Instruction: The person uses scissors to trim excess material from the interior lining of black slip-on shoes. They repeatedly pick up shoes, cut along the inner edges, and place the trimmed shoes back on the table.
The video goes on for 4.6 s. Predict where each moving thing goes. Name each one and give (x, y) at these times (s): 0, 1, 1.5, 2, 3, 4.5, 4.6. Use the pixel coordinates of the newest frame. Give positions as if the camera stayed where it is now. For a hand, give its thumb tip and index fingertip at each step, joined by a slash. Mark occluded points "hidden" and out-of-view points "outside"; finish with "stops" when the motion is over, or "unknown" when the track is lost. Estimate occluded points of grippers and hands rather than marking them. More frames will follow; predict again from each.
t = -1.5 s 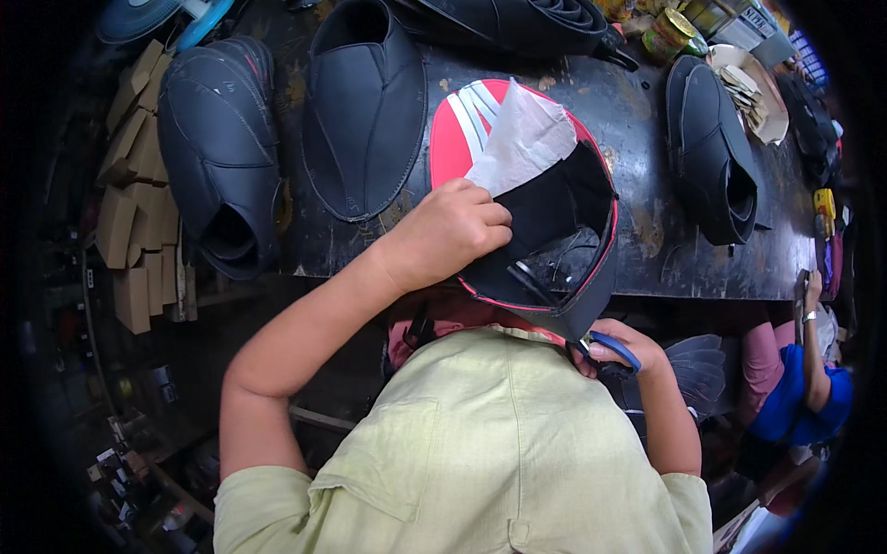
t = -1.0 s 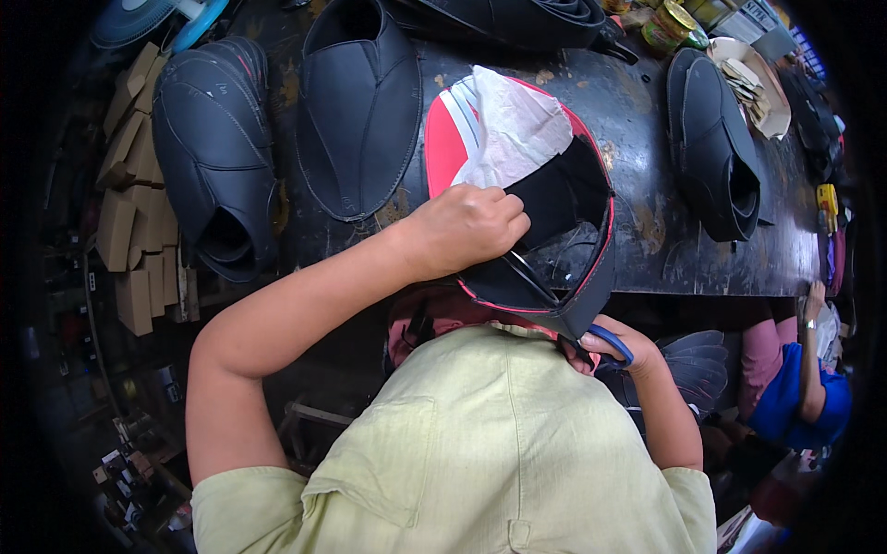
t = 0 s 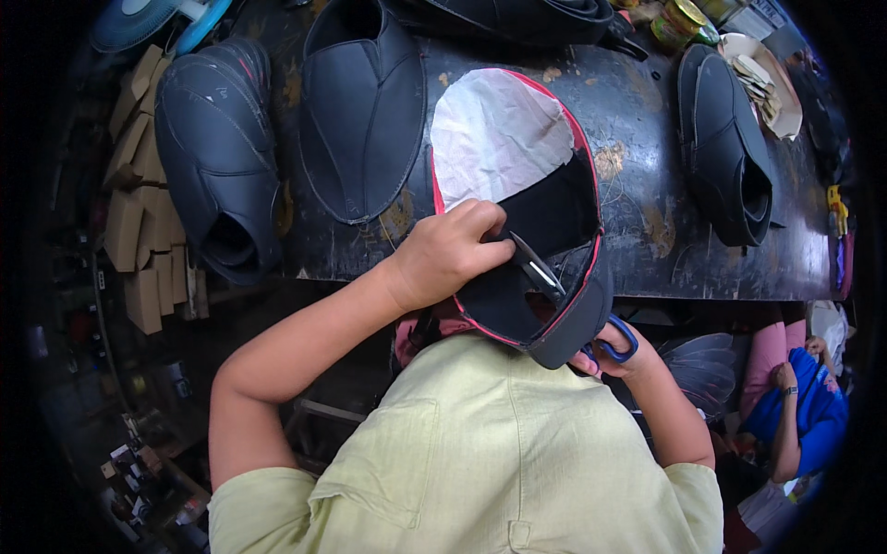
blue-handled scissors: (560, 294) (555, 278) (688, 318) (627, 309) (657, 310) (730, 285) (734, 276)
black shoe upper with red trim and white lining: (521, 211) (520, 207) (548, 185) (553, 189) (547, 182) (534, 166) (534, 165)
left hand: (492, 255)/(501, 249) (488, 235)/(496, 220) (558, 227)/(573, 206) (562, 218)/(557, 212) (544, 341)/(542, 333) (588, 284)/(607, 227) (585, 270)/(605, 221)
right hand: (583, 322)/(576, 349) (579, 324)/(577, 337) (663, 359)/(669, 352) (641, 352)/(666, 340) (644, 339)/(670, 345) (692, 320)/(700, 318) (699, 305)/(704, 302)

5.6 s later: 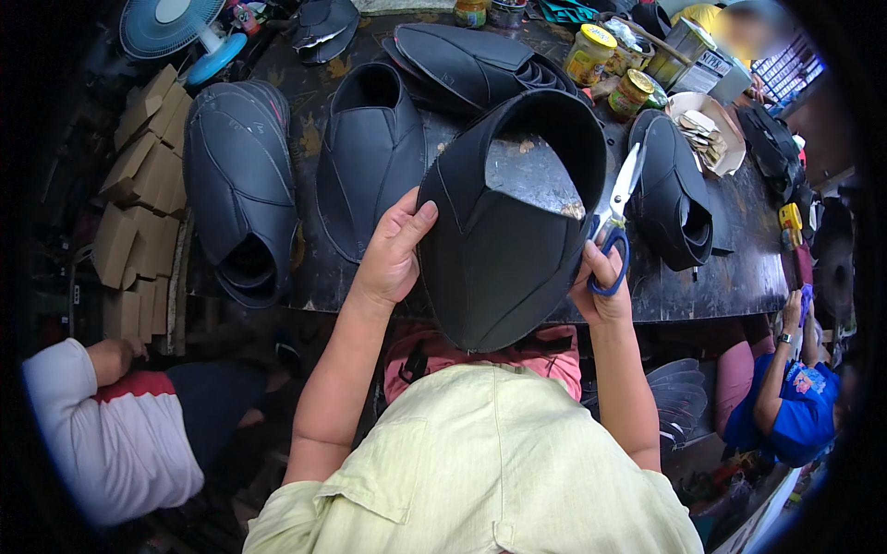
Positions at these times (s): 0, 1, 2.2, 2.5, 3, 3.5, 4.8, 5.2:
blue-handled scissors: (611, 219) (654, 210) (631, 198) (598, 204) (636, 208) (583, 204) (562, 251) (542, 262)
black shoe upper with red trim and white lining: (510, 229) (541, 235) (459, 244) (488, 254) (482, 261) (473, 262) (500, 232) (467, 250)
left hand: (431, 202)/(451, 181) (469, 234)/(482, 181) (423, 276)/(427, 256) (409, 244)/(432, 222) (426, 224)/(435, 233) (422, 232)/(425, 236) (426, 251)/(435, 209) (399, 239)/(407, 221)
right hand: (586, 248)/(575, 226) (590, 270)/(579, 227) (589, 251)/(601, 195) (552, 248)/(564, 231) (572, 241)/(587, 216) (543, 245)/(551, 238) (531, 257)/(522, 244) (506, 266)/(494, 266)

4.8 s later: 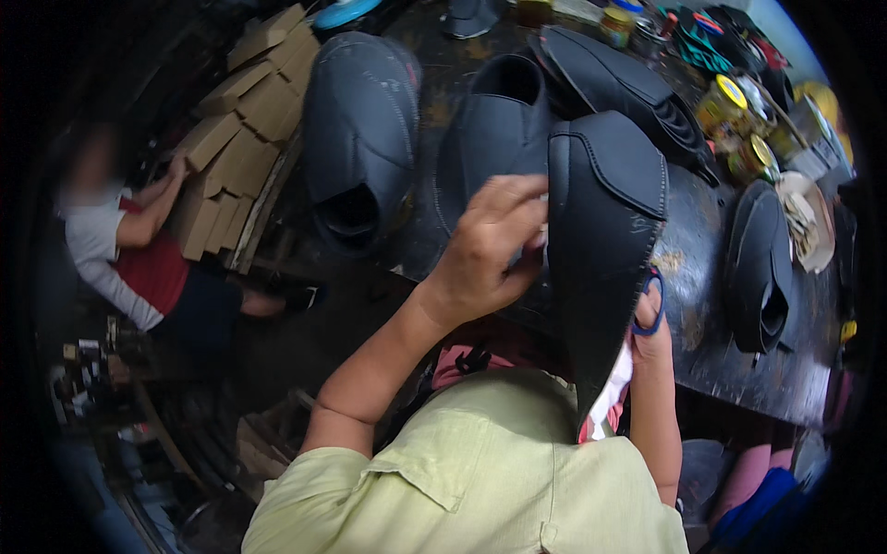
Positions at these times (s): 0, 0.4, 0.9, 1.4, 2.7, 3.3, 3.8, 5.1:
blue-handled scissors: (651, 294) (630, 298) (652, 274) (671, 252) (451, 278) (474, 285) (451, 275) (647, 279)
black shoe upper with red trim and white lining: (603, 256) (566, 264) (557, 224) (343, 168) (355, 156) (354, 156) (356, 159) (276, 205)
left hand: (533, 251)/(554, 214) (509, 231)/(522, 217) (398, 187)/(409, 166) (376, 244)/(359, 231) (394, 233)/(380, 223) (399, 234)/(383, 225) (403, 238)/(387, 230) (221, 264)/(233, 237)
right hand: (622, 290)/(617, 275) (596, 291)/(585, 287) (616, 282)/(598, 275) (669, 270)/(655, 273) (466, 279)/(443, 324) (485, 294)/(466, 332) (452, 288)/(445, 322) (634, 305)/(655, 310)

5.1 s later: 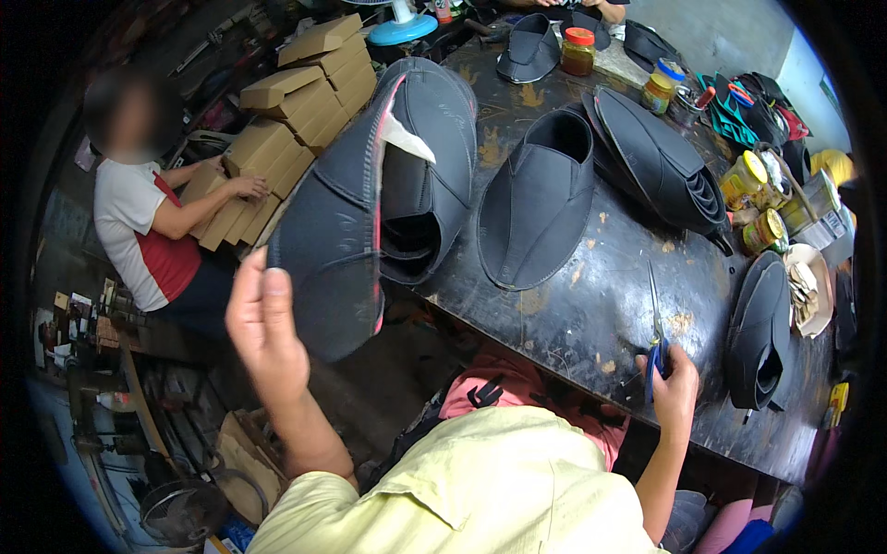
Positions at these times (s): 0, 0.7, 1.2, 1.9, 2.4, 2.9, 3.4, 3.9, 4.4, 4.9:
blue-handled scissors: (658, 337) (692, 346) (697, 346) (694, 347) (687, 347) (686, 347) (685, 339) (675, 356) (675, 347) (666, 345)
black shoe upper with red trim and white lining: (340, 222) (548, 309) (562, 301) (554, 296) (548, 292) (468, 240) (417, 190) (414, 159) (412, 168) (412, 168)
left hand: (273, 270)/(285, 243) (426, 266)/(473, 274) (458, 259)/(502, 269) (462, 259)/(502, 268) (465, 252)/(501, 261) (367, 279)/(372, 240) (433, 291)/(424, 270) (426, 269)/(401, 246) (407, 275)/(393, 251) (414, 266)/(404, 241)
right hand: (644, 360)/(662, 366) (676, 353)/(678, 362) (679, 360)/(678, 363) (676, 361)/(676, 367) (672, 360)/(670, 364) (671, 359)/(668, 363) (670, 352)/(668, 359) (665, 368)/(678, 371) (665, 368)/(682, 361) (734, 409)/(750, 402)

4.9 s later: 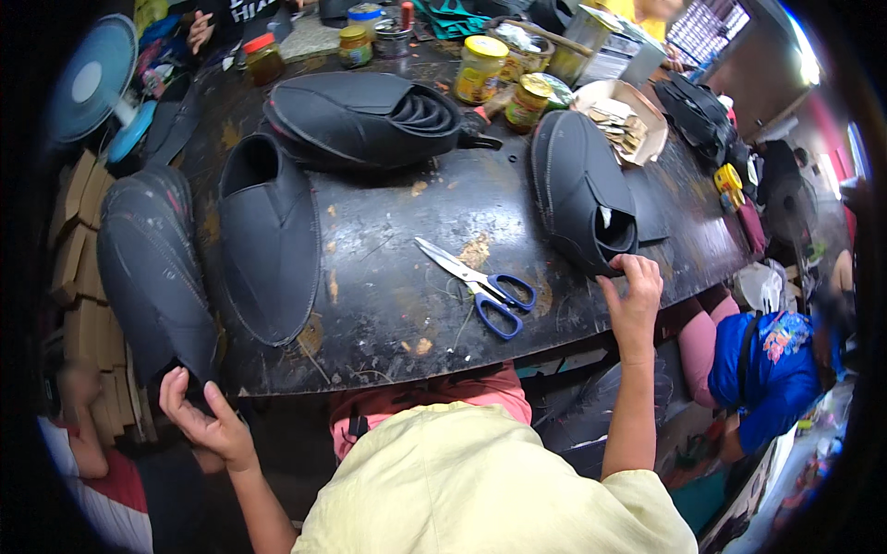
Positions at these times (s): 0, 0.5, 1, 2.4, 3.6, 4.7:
blue-handled scissors: (477, 281) (477, 281) (477, 281) (477, 281) (496, 251) (554, 248)
black slip-on shoe upper: (585, 191) (402, 196) (180, 328) (168, 313) (162, 320) (162, 320)
left hand: (204, 384)/(181, 372) (155, 403)/(147, 385) (151, 427)/(160, 379) (187, 410)/(153, 392) outside unknown
right hand: (605, 281)/(618, 264) (463, 409)/(486, 369) (231, 444)/(222, 439) (437, 305)/(435, 280) (498, 289)/(513, 265) (522, 270)/(537, 266)

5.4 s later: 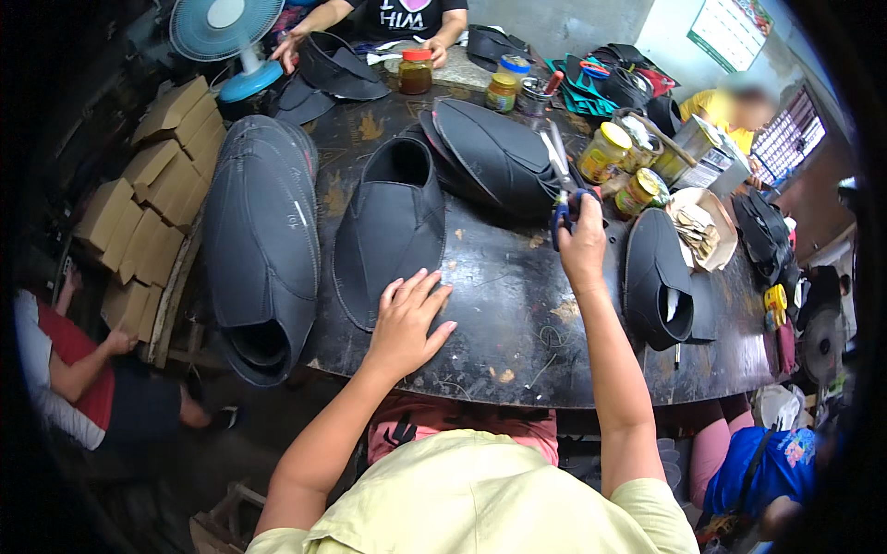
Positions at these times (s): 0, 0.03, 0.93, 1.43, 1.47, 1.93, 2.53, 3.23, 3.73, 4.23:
blue-handled scissors: (568, 191) (570, 189) (647, 319) (645, 312) (646, 310) (649, 297) (614, 380) (627, 378) (590, 391) (571, 395)
black shoe upper with red trim and white lining: (499, 152) (500, 150) (528, 286) (531, 315) (533, 314) (543, 300) (526, 317) (495, 312) (512, 294) (507, 330)
left hand: (454, 325)/(448, 288) (453, 325)/(448, 288) (393, 246)/(441, 247) (429, 298)/(450, 280) (434, 304)/(455, 283) (466, 307)/(485, 282) (478, 385)/(506, 373) (411, 325)/(434, 327) (471, 300)/(457, 269) (451, 298)/(462, 280)
right hand: (560, 217)/(577, 195) (561, 217)/(578, 196) (616, 336)/(643, 316) (642, 337)/(651, 303) (644, 337)/(651, 302) (643, 315)/(652, 288) (591, 403)/(594, 401) (623, 388)/(600, 401) (588, 405)/(575, 419) (567, 418)/(561, 431)

